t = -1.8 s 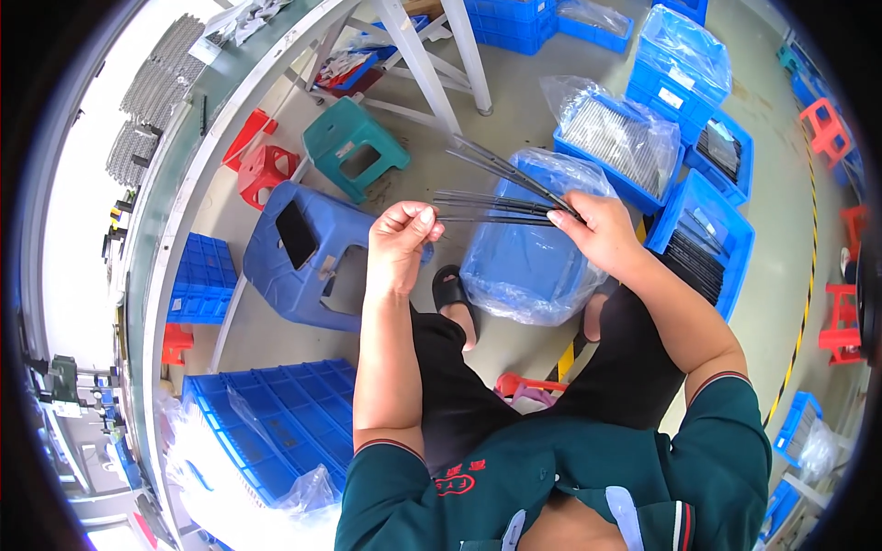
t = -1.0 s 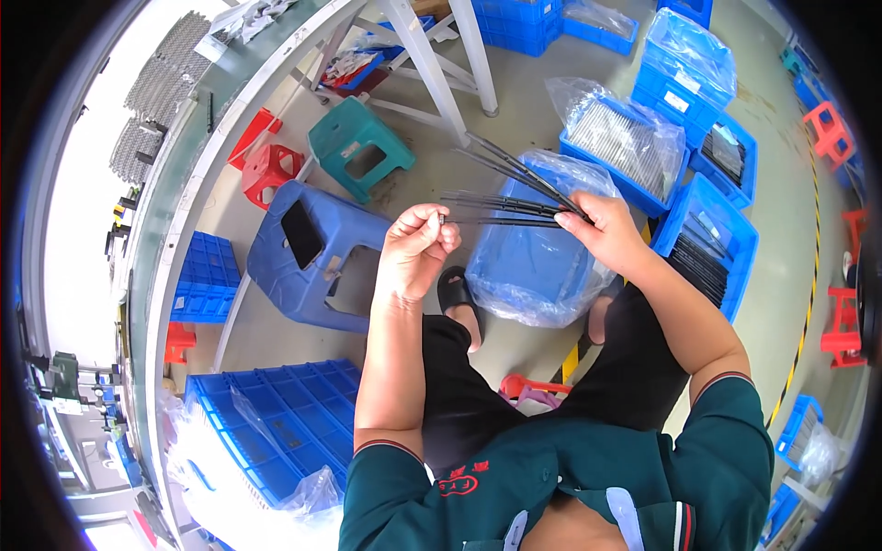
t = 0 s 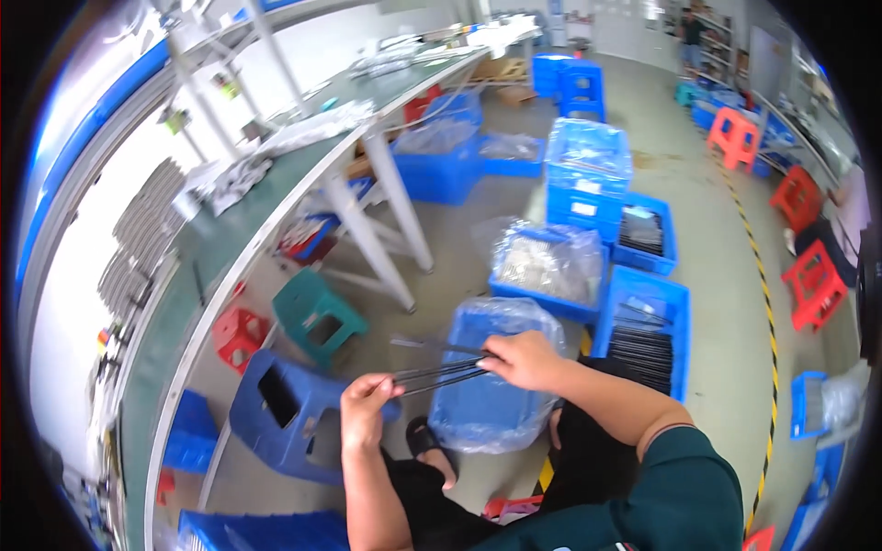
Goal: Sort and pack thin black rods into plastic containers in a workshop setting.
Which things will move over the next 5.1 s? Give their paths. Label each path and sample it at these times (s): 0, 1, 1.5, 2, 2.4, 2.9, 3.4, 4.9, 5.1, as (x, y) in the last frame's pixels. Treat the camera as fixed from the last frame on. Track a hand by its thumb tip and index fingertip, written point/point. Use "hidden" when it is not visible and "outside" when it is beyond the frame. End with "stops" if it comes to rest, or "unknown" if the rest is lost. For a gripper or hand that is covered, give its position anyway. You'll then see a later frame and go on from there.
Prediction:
bunch of thin black rods: (444, 369) (446, 357) (432, 364) (437, 369) (438, 383) (437, 400) (428, 409) (444, 409) (447, 410)
left hand: (385, 385)/(386, 381) (390, 377)/(394, 369) (376, 377)/(376, 373) (397, 379)/(397, 378) (363, 385)/(366, 382) (372, 388)/(376, 385) (357, 408)/(361, 407) (383, 387)/(387, 381) (386, 388)/(389, 384)
right hand: (479, 367)/(489, 358) (479, 358)/(490, 349) (474, 357)/(484, 349) (478, 356)/(487, 352) (464, 378)/(477, 378) (466, 389)/(483, 390) (462, 399)/(475, 398) (481, 396)/(500, 396) (484, 396)/(501, 395)

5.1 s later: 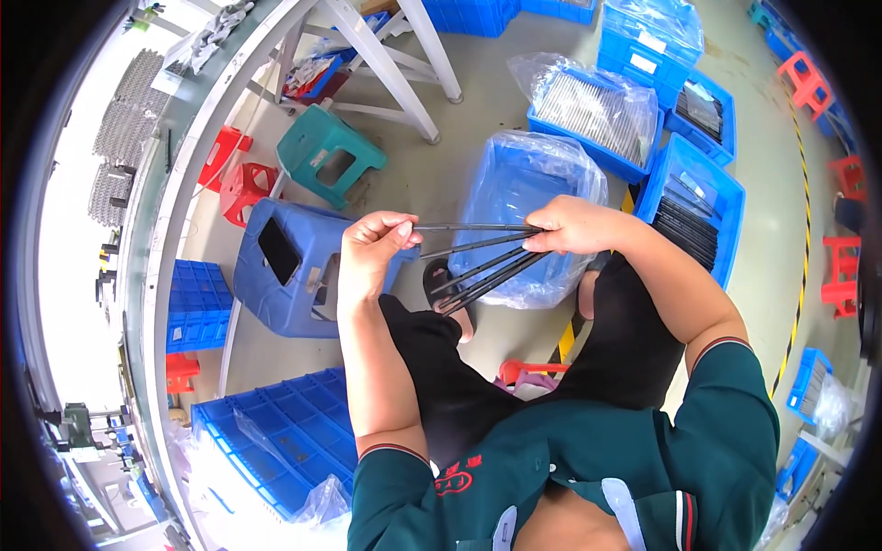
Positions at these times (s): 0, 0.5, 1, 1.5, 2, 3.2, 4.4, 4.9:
bunch of thin black rods: (480, 256) (482, 264) (483, 254) (521, 181) (698, 221) hidden hidden hidden
left hand: (406, 225)/(410, 219) (393, 227)/(407, 230) (423, 220)/(428, 214) (385, 203)/(391, 197) (414, 199)/(419, 196) (424, 208)/(425, 208) (430, 210)/(432, 209) (430, 208)/(433, 206)
right hand: (527, 245)/(547, 246) (532, 250)/(549, 252) (527, 242)/(546, 244) (561, 213)/(578, 195) (707, 246)/(719, 244) (673, 213)/(674, 215) (695, 201)/(693, 196) (679, 281)/(674, 278)

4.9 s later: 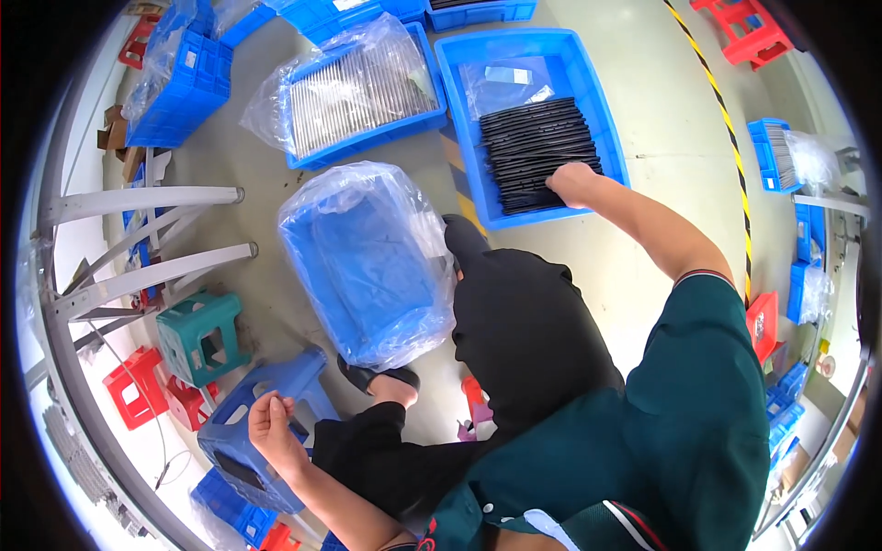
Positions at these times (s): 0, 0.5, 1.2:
right hand: (567, 190)/(560, 189) (493, 145)/(489, 142) (501, 139)/(499, 133)

